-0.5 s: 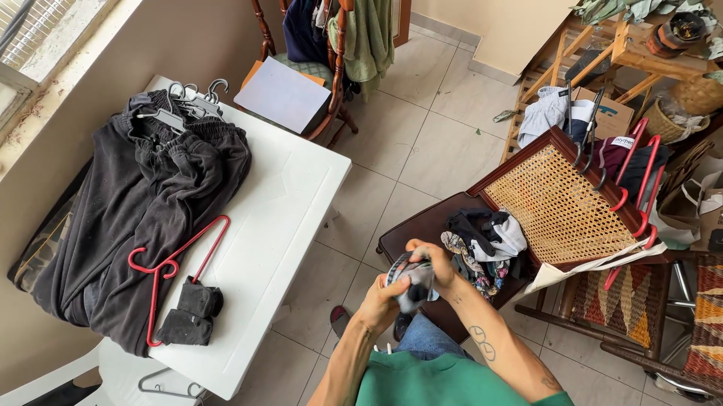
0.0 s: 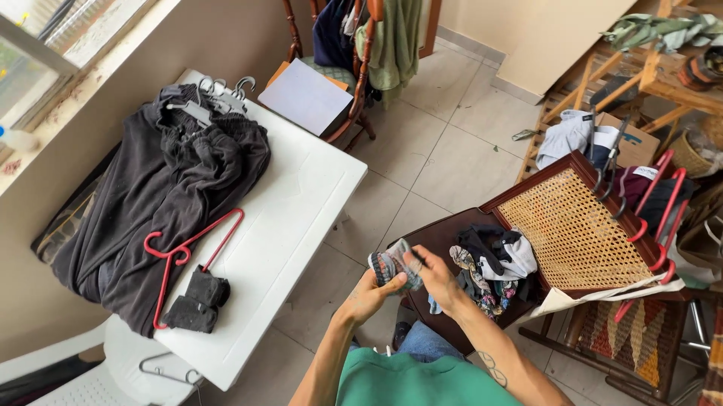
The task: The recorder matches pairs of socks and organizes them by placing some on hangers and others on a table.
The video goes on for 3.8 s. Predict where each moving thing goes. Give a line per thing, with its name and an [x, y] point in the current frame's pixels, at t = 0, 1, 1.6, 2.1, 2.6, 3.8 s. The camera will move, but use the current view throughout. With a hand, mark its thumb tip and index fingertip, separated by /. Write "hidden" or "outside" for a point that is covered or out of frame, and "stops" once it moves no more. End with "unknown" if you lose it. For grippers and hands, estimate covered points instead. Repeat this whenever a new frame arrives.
gray floral patterned socks: [396, 266] [292, 277] [244, 256] [218, 243] [236, 264] [226, 249]
red plastic hanger with black socks: [186, 257] [186, 257] [196, 258] [160, 246] [84, 256] [181, 243]
left hand: [405, 276]/[408, 275] [221, 305]/[214, 300] [186, 267]/[178, 273] [156, 262]/[156, 256] [95, 273]/[91, 264] [300, 250]/[299, 245]
right hand: [407, 255]/[401, 262] [322, 236]/[339, 235] [254, 270]/[256, 260] [203, 257]/[203, 249] [185, 238]/[196, 237] [459, 327]/[465, 331]

